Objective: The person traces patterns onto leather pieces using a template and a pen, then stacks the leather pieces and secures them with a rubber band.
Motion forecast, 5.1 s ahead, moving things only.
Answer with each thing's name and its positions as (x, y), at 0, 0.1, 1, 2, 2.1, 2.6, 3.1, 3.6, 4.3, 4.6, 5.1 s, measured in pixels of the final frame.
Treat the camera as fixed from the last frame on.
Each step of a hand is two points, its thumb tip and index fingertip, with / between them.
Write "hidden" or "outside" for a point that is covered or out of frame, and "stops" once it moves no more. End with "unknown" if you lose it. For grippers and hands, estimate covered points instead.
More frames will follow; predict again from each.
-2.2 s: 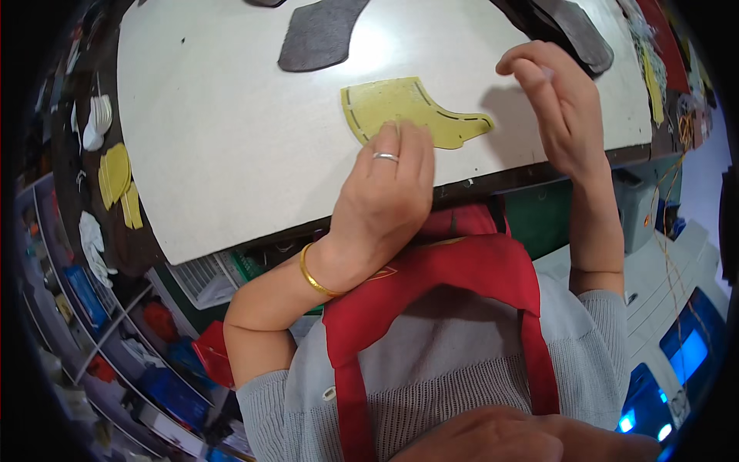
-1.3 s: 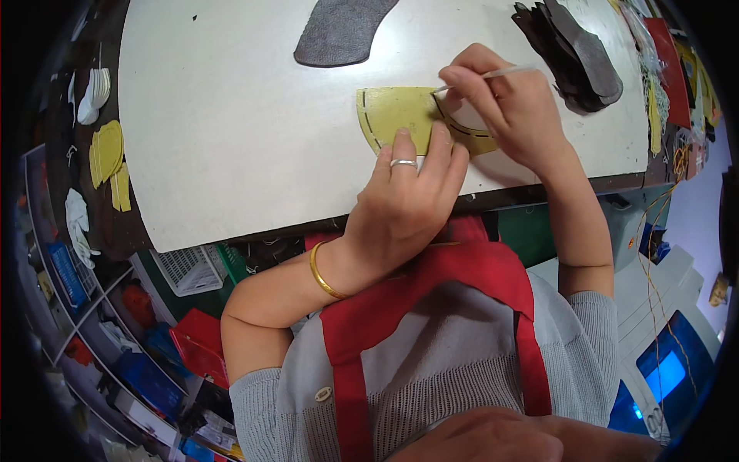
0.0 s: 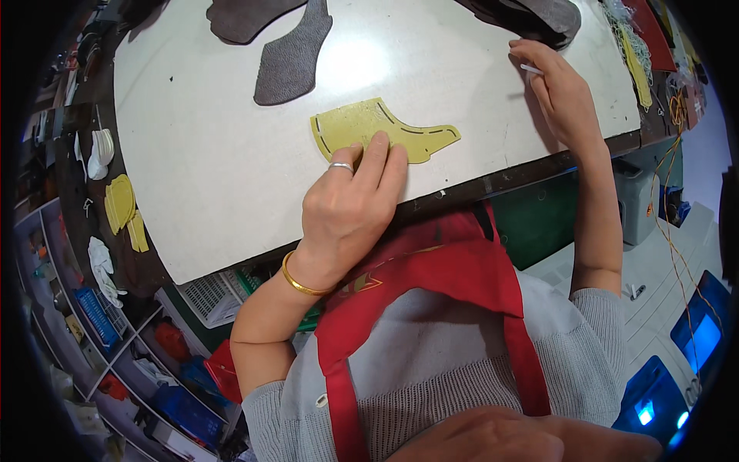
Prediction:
yellow pattern template: (372, 132) (372, 131) (407, 94) (365, 136) (368, 135) (357, 140) (362, 135) (358, 132) (447, 41) (371, 128) (368, 125)
silver marking pen: (530, 68) (524, 55) (520, 90) (452, 88) (476, 53) (327, 93) (431, 76) (426, 89) (565, 74) (444, 88) (453, 62)
brown leather piece: (291, 62) (291, 62) (360, 138) hidden hidden hidden hidden hidden hidden (472, 26) (472, 26)
brown leather piece: (248, 16) (248, 16) (248, 16) (248, 16) (248, 16) (248, 16) (248, 16) (248, 16) (355, 111) (299, 145) (379, 141)
left hand: (374, 174)/(395, 143) (374, 173)/(392, 146) (360, 184)/(365, 169) (366, 186)/(384, 152) (386, 183)/(399, 153) (413, 182)/(397, 165) (398, 163)/(398, 137) (383, 166)/(395, 135) (361, 168)/(367, 147) (360, 176)/(358, 161) (356, 179)/(364, 149)
right hand: (534, 71)/(519, 50) (531, 56)/(516, 36) (475, 89)/(467, 88) (446, 94)/(446, 84) (443, 62)/(440, 59) (300, 113)/(315, 100) (396, 84)/(395, 96) (436, 98)/(435, 95) (518, 59)/(508, 57) (424, 103)/(422, 96) (438, 83)/(437, 81)

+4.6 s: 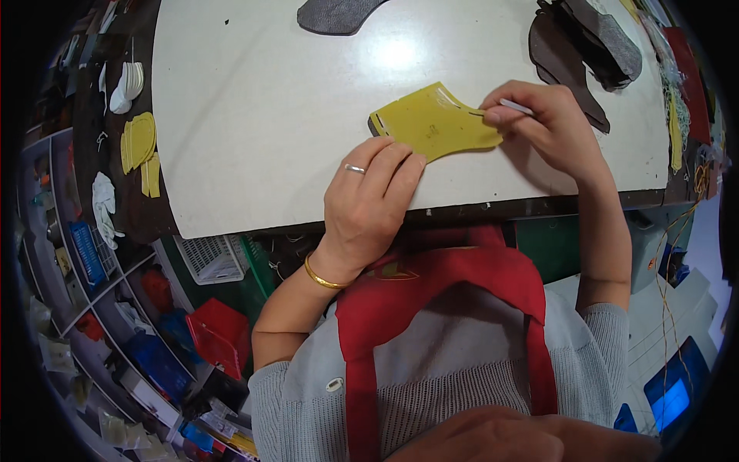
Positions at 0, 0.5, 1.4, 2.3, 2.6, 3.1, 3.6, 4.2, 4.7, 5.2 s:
yellow pattern template: (434, 125) (430, 121) (382, 126) (428, 123) (427, 118) (550, 44) (420, 127) (420, 127) (401, 141) (416, 127)
silver marking pen: (513, 106) (524, 83) (406, 108) (551, 101) (479, 101) (631, 105) (495, 131) (516, 131) (388, 109) (508, 129)
brown leather piece: (376, 126) (458, 146) hidden hidden hidden (564, 70) stops
brown leather piece: (337, 14) (337, 14) (337, 14) (337, 14) (337, 14) (411, 87) (437, 162) hidden hidden hidden
left hand: (410, 169)/(416, 154) (405, 171)/(423, 144) (462, 191)/(455, 154) (456, 170)/(470, 139) (441, 156)/(454, 136) (386, 132)/(397, 105) (397, 172)/(408, 156) (406, 176)/(441, 144) (450, 198)/(453, 165) (447, 176)/(453, 158)
right hand: (491, 115)/(488, 107) (506, 99)/(504, 96) (400, 140)/(398, 127) (519, 95)/(533, 99) (487, 113)/(507, 104) (606, 89)/(596, 78) (481, 128)/(477, 125) (505, 133)/(512, 121) (374, 136)/(392, 123) (462, 122)/(481, 120)

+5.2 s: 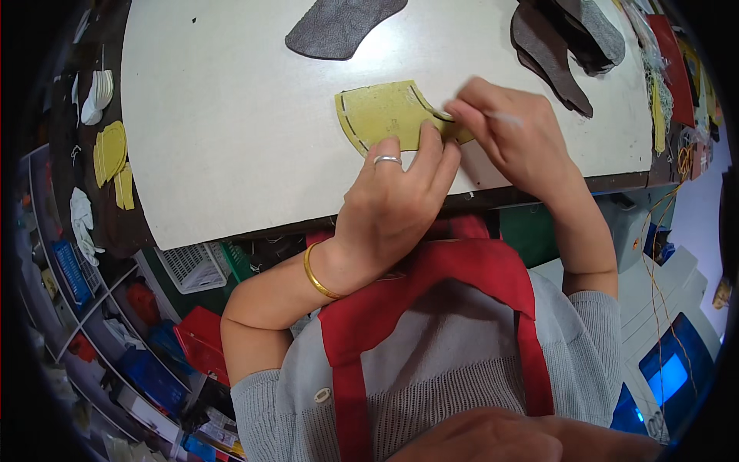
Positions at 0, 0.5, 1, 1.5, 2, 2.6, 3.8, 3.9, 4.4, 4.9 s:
yellow pattern template: (393, 117) (392, 112) (467, 61) (411, 113) (408, 114) (387, 131) (425, 81) (457, 72) (443, 92) (411, 112)
silver marking pen: (491, 115) (452, 110) (582, 99) (493, 102) (509, 122) (380, 100) (483, 108) (521, 108) (540, 103) (488, 94)
brown leather piece: (338, 25) (338, 25) (414, 114) hidden hidden hidden hidden hidden (542, 47) (542, 47)
brown leather piece: hidden hidden hidden hidden hidden hidden outside outside (392, 114) (444, 143)
left hand: (428, 167)/(433, 147) (408, 160)/(423, 136) (385, 161)/(394, 145) (395, 165)/(411, 138) (396, 162)/(444, 131) (444, 175)/(448, 141) (422, 112)/(431, 101) (409, 87)/(422, 69) (397, 168)/(412, 146) (396, 164)/(415, 134)
right hand: (442, 109)/(462, 107) (457, 118)/(469, 104) (542, 82)/(529, 78) (473, 107)/(469, 99) (495, 116)/(498, 103) (357, 110)/(375, 101) (485, 109)/(489, 91) (507, 102)/(508, 89) (510, 94)/(504, 88) (475, 102)/(473, 90)

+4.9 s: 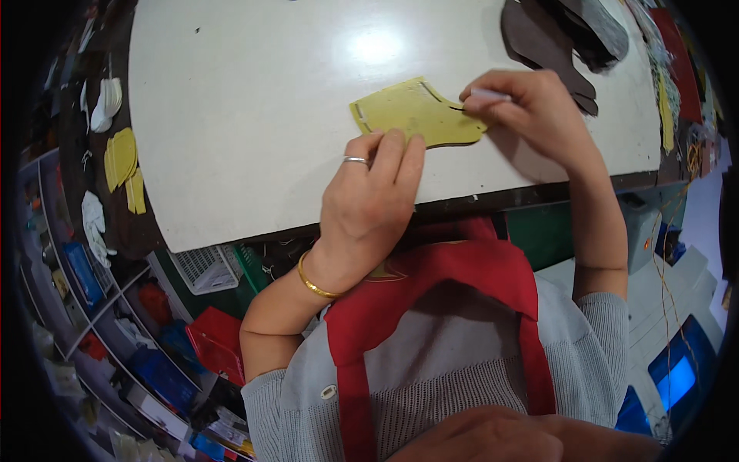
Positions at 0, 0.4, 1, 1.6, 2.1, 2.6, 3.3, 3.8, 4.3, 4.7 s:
yellow pattern template: (413, 115) (415, 114) (398, 123) (412, 117) (412, 100) (527, 36) (419, 120) stops
silver marking pen: (490, 95) (517, 111) (370, 80) (523, 93) (453, 99) (602, 86) (508, 108) (577, 114) (411, 52) (516, 98)
brown leather piece: (445, 146) hidden hidden hidden hidden hidden (545, 51) stops
brown leather piece: outside outside outside outside outside (420, 97) (452, 157) hidden hidden hidden
left hand: (399, 167)/(417, 137) (408, 169)/(433, 131) (455, 175)/(452, 138) (449, 160)/(454, 137) (437, 145)/(444, 135) (403, 135)/(413, 111) (394, 168)/(423, 137) (431, 175)/(454, 144) (448, 174)/(460, 147) (453, 163)/(470, 143)
right hand: (477, 103)/(475, 91) (501, 102)/(505, 88) (364, 97)/(373, 86) (488, 92)/(500, 89) (468, 109)/(476, 96) (565, 77)/(558, 70) (488, 125)/(489, 112) (522, 90)/(521, 77) (388, 67)/(397, 55) (482, 92)/(473, 94)

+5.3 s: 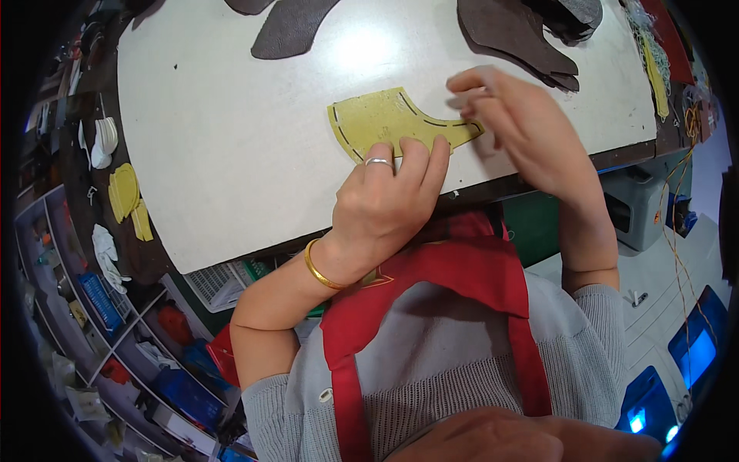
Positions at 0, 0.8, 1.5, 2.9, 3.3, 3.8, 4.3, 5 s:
yellow pattern template: (388, 122) (386, 122) (521, 26) (384, 119) (374, 124) (374, 121) (379, 109) (404, 105)
silver marking pen: (483, 92) (528, 150) (556, 36) (508, 58) (353, 67) (471, 96) (417, 83) (466, 102)
brown leather piece: (291, 28) (291, 28) (308, 14) hidden hidden hidden hidden hidden
left hand: (421, 162)/(441, 138) (420, 159)/(450, 138) (334, 70)/(327, 49) (416, 167)/(421, 130) (427, 165)/(423, 144) (415, 151)/(413, 127) (406, 146)/(408, 138) outside
right hand: (473, 91)/(464, 90) (495, 138)/(502, 137) (553, 51)/(550, 41) (434, 73)/(434, 67) (322, 95)/(333, 72) (433, 97)/(454, 92) (433, 95)/(448, 83) (472, 116)/(475, 92)

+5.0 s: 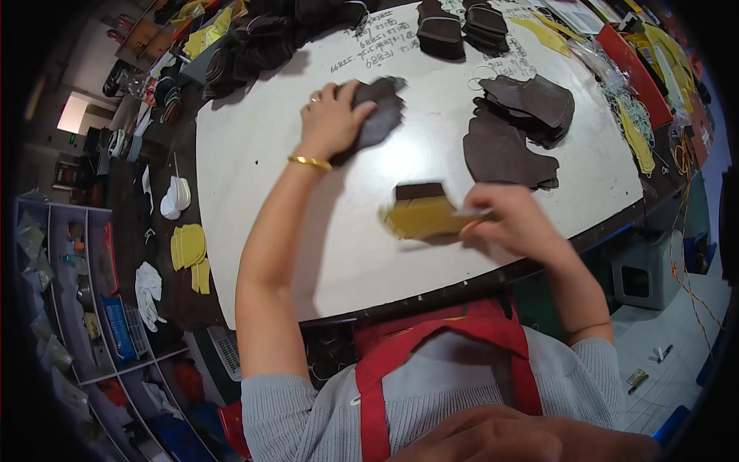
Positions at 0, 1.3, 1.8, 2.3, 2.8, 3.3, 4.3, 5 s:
yellow pattern template: (427, 217) (404, 250) (405, 247) (379, 246) (404, 246) stops
silver marking pen: (471, 213) (455, 225) (469, 215) (387, 248) (438, 193) (479, 171) (468, 238) (482, 203)
brown leather piece: hidden (381, 214) (381, 214) (381, 214) (381, 214) (381, 214) (433, 267) hidden
stack of brown leather pieces: (374, 113) (376, 182) stops
left hand: (371, 108)/(355, 83) (403, 292)/(404, 277) (411, 284)/(424, 253) (454, 284)/(441, 261) (443, 269)/(439, 248) (433, 267)/(434, 252) (403, 287)/(406, 269) (429, 287)/(428, 256)
right hand: (476, 222)/(477, 204) (446, 235)/(443, 229) (463, 220)/(464, 208) (376, 271)/(384, 258) (410, 212)/(415, 205) (453, 205)/(464, 206) (451, 239)/(450, 231) (436, 226)/(435, 219)

